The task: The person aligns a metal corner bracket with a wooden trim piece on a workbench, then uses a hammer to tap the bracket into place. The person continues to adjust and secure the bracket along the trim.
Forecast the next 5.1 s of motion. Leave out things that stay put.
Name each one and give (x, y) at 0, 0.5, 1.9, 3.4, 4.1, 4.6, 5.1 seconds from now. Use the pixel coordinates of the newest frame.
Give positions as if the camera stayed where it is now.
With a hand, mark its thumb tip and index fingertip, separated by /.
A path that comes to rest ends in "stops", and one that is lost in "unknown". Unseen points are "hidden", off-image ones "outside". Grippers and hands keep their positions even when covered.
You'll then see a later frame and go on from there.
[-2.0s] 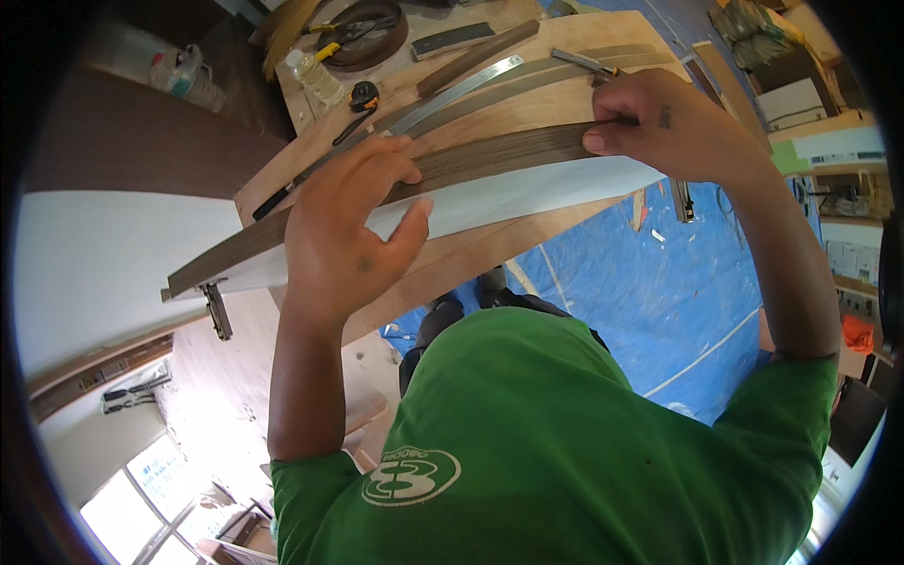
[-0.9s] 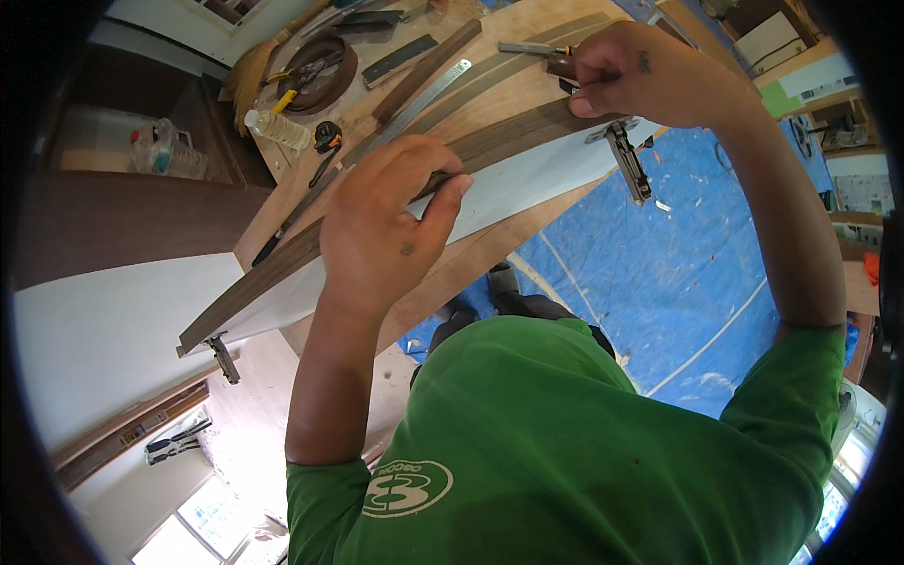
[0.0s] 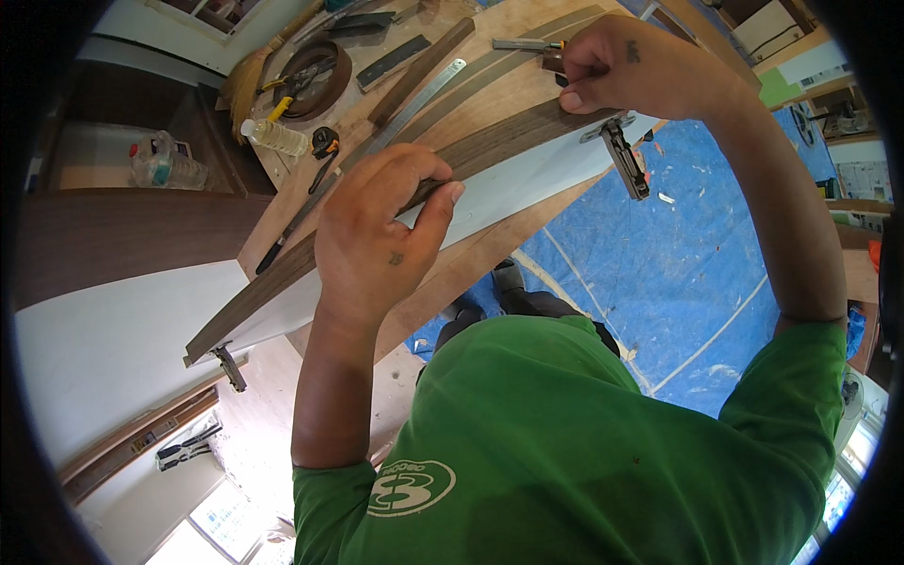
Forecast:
long wood-grain trim strip: (459, 160) (464, 159) (383, 207) (452, 168) (449, 167) (448, 166) (441, 165)
left hand: (450, 188)/(440, 177) (467, 188)/(455, 169) (545, 141)/(533, 126) (614, 119)/(615, 111) (616, 118)/(616, 112) (614, 119)/(614, 109) (611, 115)/(610, 105)
right hand: (566, 103)/(596, 105) (565, 106)/(601, 98) (638, 82)/(656, 86) (679, 77)/(690, 79) (663, 78)/(674, 85) (661, 82)/(678, 88) (690, 71)/(667, 73)

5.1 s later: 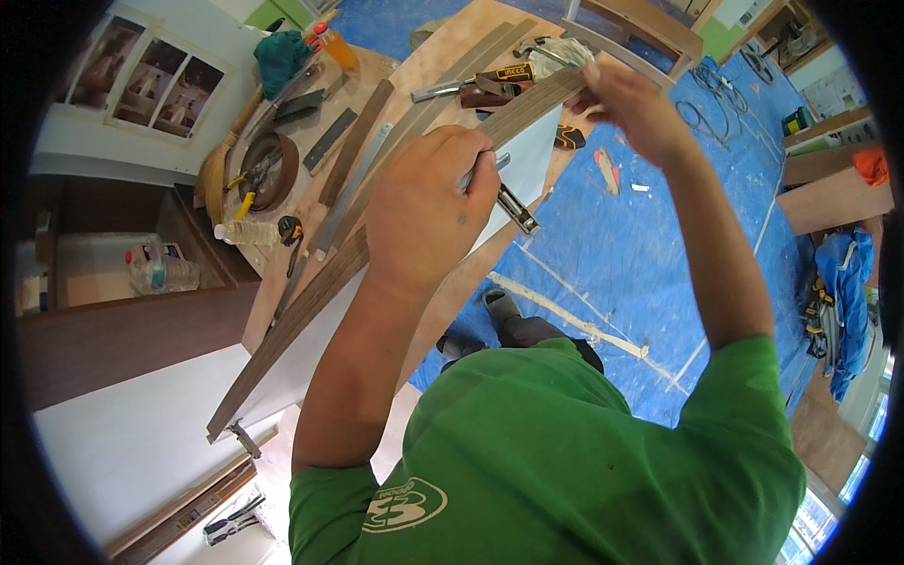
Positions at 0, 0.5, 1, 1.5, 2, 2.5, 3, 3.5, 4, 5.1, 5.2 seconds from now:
white cabinet door with metal hinges: (322, 328) (322, 328) (322, 328) (322, 328) (312, 344) (367, 312) (289, 396) (402, 279) (404, 268) (391, 282) (389, 285)
long wood-grain trim strip: (356, 251) (355, 253) (352, 256) (355, 251) (338, 291) (353, 266) (303, 315) (373, 264) (385, 247) (338, 278) (334, 279)
claw hammer with green grip: (554, 56) (554, 56) (554, 56) (554, 56) (554, 56) (554, 56) (554, 56) (554, 56) (554, 56) (574, 41) (575, 40)
left hand: (488, 159)/(484, 150) (492, 159)/(478, 135) (492, 159)/(479, 133) (493, 156)/(481, 133) (505, 193)/(462, 141) (330, 333)/(284, 303) (233, 403)/(212, 398) (220, 428)/(215, 425) (212, 431)/(207, 430) (216, 418)/(216, 423) (212, 414)/(211, 419)
right hand: (580, 70)/(565, 79) (550, 108)/(518, 90) (548, 106)/(518, 97) (551, 105)/(523, 92) (554, 92)/(548, 80) (582, 71)/(577, 74) (574, 82)/(579, 65) (554, 103)/(548, 94) (584, 135)/(556, 114) (608, 59)/(604, 64) (610, 61)/(606, 62)

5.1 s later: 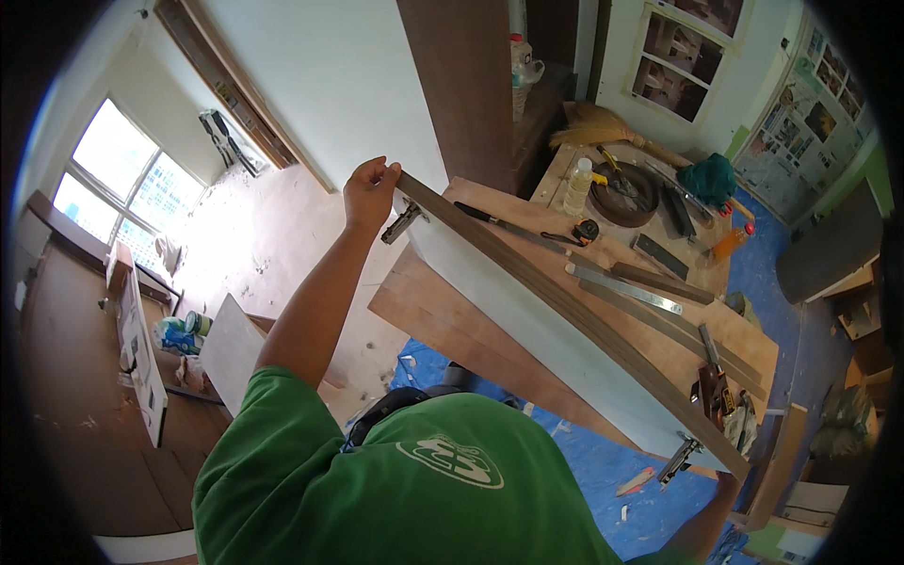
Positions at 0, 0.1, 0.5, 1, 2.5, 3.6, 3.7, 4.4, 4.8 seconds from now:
white cabinet door with metal hinges: (544, 336) (541, 335) (549, 333) (492, 279) (362, 149) stops
long wood-grain trim strip: (565, 304) (565, 301) (561, 300) (492, 245) (446, 202) stops
claw hammer with green grip: (746, 430) (747, 430) (821, 487) (811, 487) (439, 172) (424, 191) (426, 191) (434, 180) (428, 190)
left hand: (396, 167)/(382, 162) (403, 164)/(389, 157) (406, 172)/(403, 174) (425, 187)/(420, 170) (426, 214)/(431, 196) stops
right hand: (735, 458)/(730, 457) (735, 461)/(732, 458) (791, 504)/(794, 497) (781, 486)/(788, 473) (425, 202)/(436, 201) (418, 216)/(428, 212) (418, 220)/(428, 216) (420, 212)/(433, 204) (420, 218)/(434, 208)

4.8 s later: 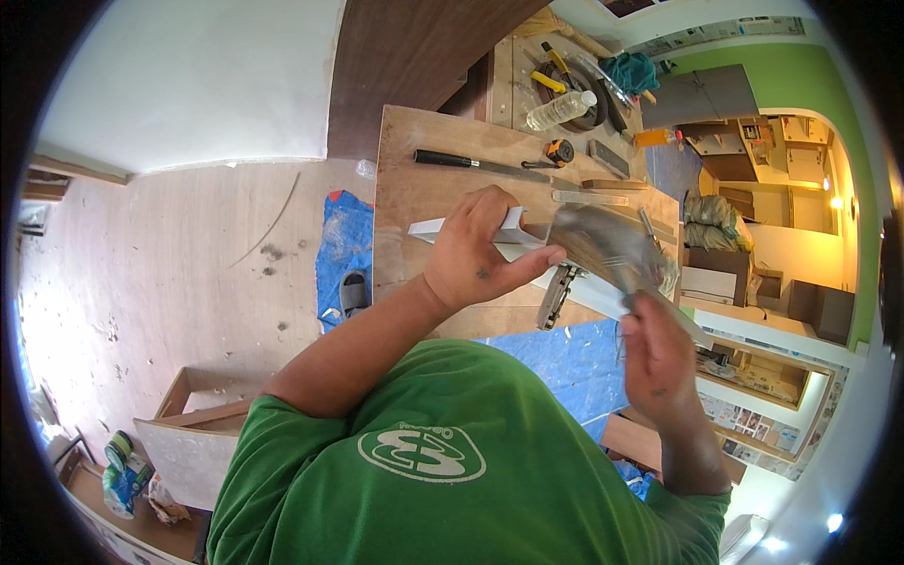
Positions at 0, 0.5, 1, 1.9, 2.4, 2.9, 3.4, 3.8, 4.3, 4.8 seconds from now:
white cabinet door with metal hinges: (600, 297) (608, 299) (592, 294) (655, 307) (665, 318) (612, 299) (599, 295) (603, 296) (611, 300) (599, 293)
long wood-grain trim strip: (619, 274) (625, 279) (608, 273) (656, 300) (665, 304) (625, 278) (617, 278) (614, 271) (625, 278) (625, 276)
claw hammer with green grip: (624, 280) (655, 258) (635, 250) (622, 238) (618, 239) (636, 265) (611, 267) (623, 266) (642, 264) (615, 269)
left hand: (555, 263)/(520, 221) (552, 242)/(529, 225) (539, 230)/(529, 230) (515, 217)/(511, 218) (528, 250)/(503, 220) (549, 247)/(516, 219) stops
right hand: (632, 323)/(634, 301) (643, 307)/(640, 298) (626, 271)/(609, 275) (616, 266)/(599, 268) (609, 272)/(601, 274) (641, 303)/(644, 284) (626, 301)/(629, 281) (632, 300)/(635, 281) (634, 300)/(639, 284) (624, 299)/(628, 280)

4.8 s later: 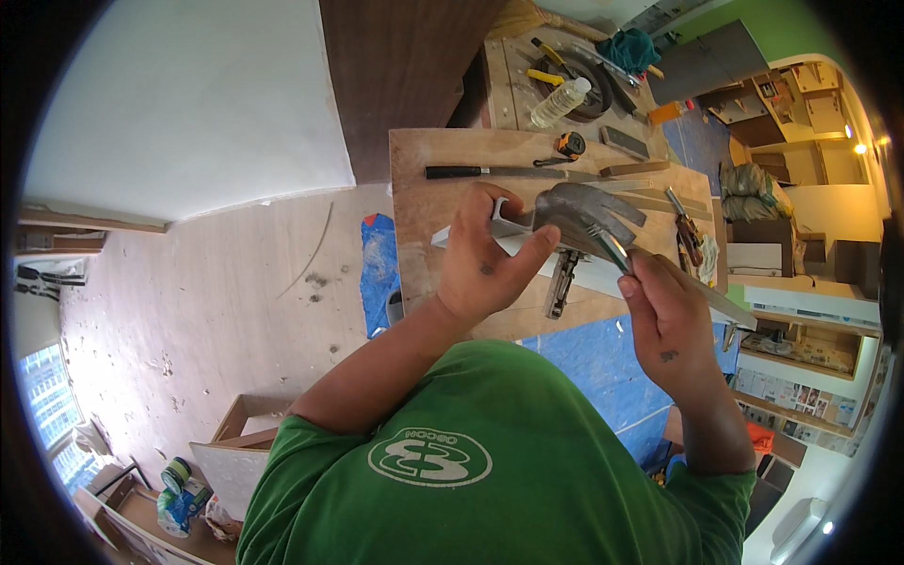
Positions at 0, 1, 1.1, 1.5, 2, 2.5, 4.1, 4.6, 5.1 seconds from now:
white cabinet door with metal hinges: (605, 278) (619, 279) (625, 280) (614, 282) (648, 259) (634, 289) (629, 303) (626, 305) (615, 291)
long wood-grain trim strip: (629, 257) (632, 252) (636, 253) (624, 255) (649, 250) (649, 270) (628, 294) (632, 297) (619, 303)
claw hammer with green grip: (613, 251) (638, 224) (656, 224) (631, 243) (622, 258) (701, 283) (649, 293) (653, 296) (600, 308)
left hand: (549, 236)/(512, 211) (550, 230)/(513, 201) (552, 228)/(519, 195) (547, 254)/(510, 205) (550, 252)/(505, 212) (514, 252)/(499, 213) (497, 307)/(491, 294) (494, 312)/(513, 285) (486, 318)/(528, 283)
right hand: (626, 281)/(629, 261) (646, 262)/(648, 254) (655, 258)/(653, 253) (639, 275)/(637, 251) (636, 291)/(635, 262) (695, 310)/(674, 307) (643, 310)/(621, 333) (650, 312)/(625, 343) (597, 328)/(574, 367)

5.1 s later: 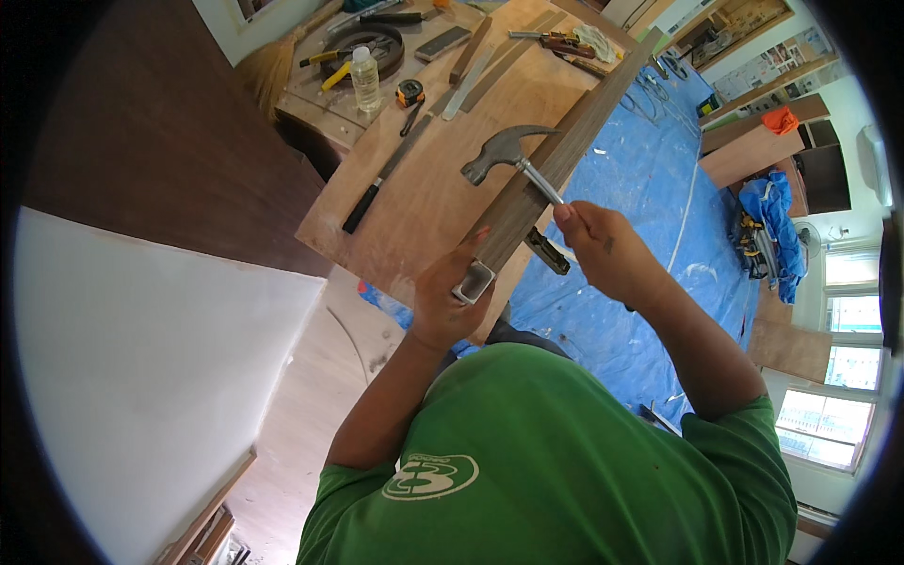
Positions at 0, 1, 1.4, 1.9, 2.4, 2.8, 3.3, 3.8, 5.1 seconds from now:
white cabinet door with metal hinges: (544, 162) (546, 166) (549, 160) (559, 149) (548, 156) (570, 147) (613, 129) (589, 141) (562, 178)
long wood-grain trim strip: (557, 167) (563, 170) (568, 167) (581, 160) (564, 165) (568, 144) (595, 111) (565, 115) (547, 156)
claw hammer with green grip: (545, 188) (502, 272) (508, 263) (544, 204) (588, 131) (605, 98) (587, 137) (525, 218) (582, 158)
left hand: (484, 280)/(480, 230) (492, 276)/(489, 236) (496, 279)/(492, 239) (495, 293)/(496, 239) (482, 291)/(484, 240) (477, 287)/(470, 248) (469, 268)/(467, 238) (475, 253)/(467, 230) (483, 282)/(443, 236)
right hand: (558, 205)/(576, 245) (521, 296)/(539, 324) (525, 288)/(550, 309) (558, 225)/(577, 254) (600, 145)/(609, 182) (613, 108)/(621, 144) (596, 162)/(585, 170) (547, 241)/(542, 252) (596, 183)/(600, 212)

